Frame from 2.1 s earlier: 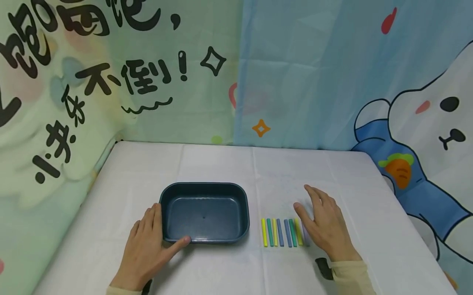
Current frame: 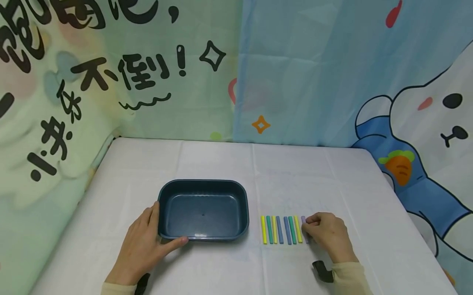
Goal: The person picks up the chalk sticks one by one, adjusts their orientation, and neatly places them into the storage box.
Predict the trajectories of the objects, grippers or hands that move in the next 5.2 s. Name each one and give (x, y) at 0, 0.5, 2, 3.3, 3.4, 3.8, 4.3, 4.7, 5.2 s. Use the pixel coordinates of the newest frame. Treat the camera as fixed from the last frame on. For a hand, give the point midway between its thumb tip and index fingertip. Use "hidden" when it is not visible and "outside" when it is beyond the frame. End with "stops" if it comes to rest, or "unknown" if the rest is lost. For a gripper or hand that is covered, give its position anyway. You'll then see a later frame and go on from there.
purple chalk stick: (306, 229) (302, 223) (209, 196) (187, 202) (187, 204) (188, 209) stops
right hand: (317, 220) (314, 213) (228, 190) (207, 196) (207, 197) (207, 202) stops

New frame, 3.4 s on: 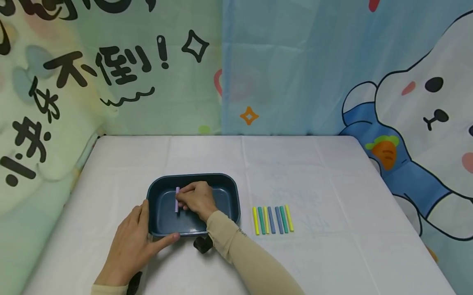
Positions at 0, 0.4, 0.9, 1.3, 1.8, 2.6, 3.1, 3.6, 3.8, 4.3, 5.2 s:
right hand: (197, 193) (198, 197) (198, 199) (198, 199) (200, 197) (211, 188) (234, 185) (268, 190) (284, 192) (304, 199) (301, 209)

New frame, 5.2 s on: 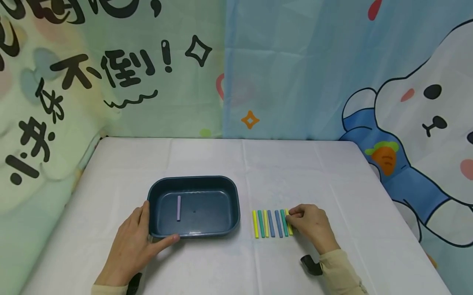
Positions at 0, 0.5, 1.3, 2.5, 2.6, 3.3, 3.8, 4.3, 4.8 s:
yellow chalk stick: (289, 222) (290, 223) (286, 214) (257, 199) (252, 198) (219, 196) (199, 194) (189, 197) (184, 200)
right hand: (300, 212) (301, 212) (299, 204) (271, 188) (267, 188) (236, 187) (219, 186) (208, 189) (204, 192)

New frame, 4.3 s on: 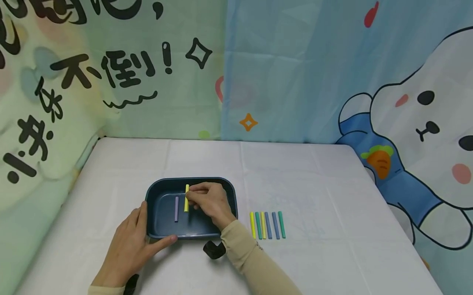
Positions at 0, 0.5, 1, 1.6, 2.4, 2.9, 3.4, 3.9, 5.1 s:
yellow chalk stick: (187, 197) (182, 201) (181, 206) stops
right hand: (206, 190) (203, 193) (201, 198) (201, 200) (201, 198) (205, 196) (218, 191) (235, 188) (272, 195)

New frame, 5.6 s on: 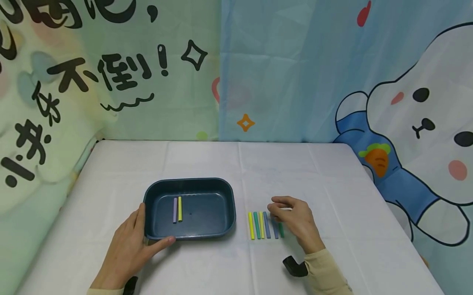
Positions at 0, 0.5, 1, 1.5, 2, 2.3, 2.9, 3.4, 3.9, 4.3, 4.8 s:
green chalk stick: (281, 227) (281, 227) (282, 224) (282, 224) (282, 222) (277, 214) (261, 205) (251, 205) (238, 201) (227, 197) (211, 195)
right hand: (283, 199) (290, 204) (294, 210) (294, 214) (296, 212) (291, 204) (276, 195) (268, 193) (254, 190) (244, 187) (230, 186)

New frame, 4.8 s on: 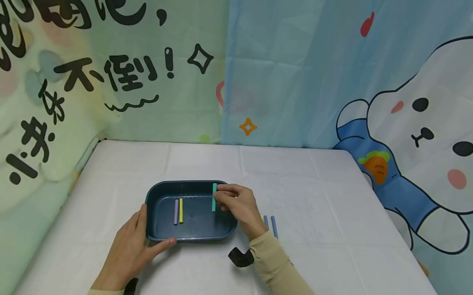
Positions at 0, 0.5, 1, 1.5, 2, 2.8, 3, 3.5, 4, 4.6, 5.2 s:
green chalk stick: (214, 197) (203, 197) (195, 201) (189, 204) (187, 207) (185, 209) stops
right hand: (232, 189) (222, 189) (213, 192) (208, 196) (206, 198) (205, 202) (205, 202) (204, 203) (204, 204) (207, 203) (224, 198)

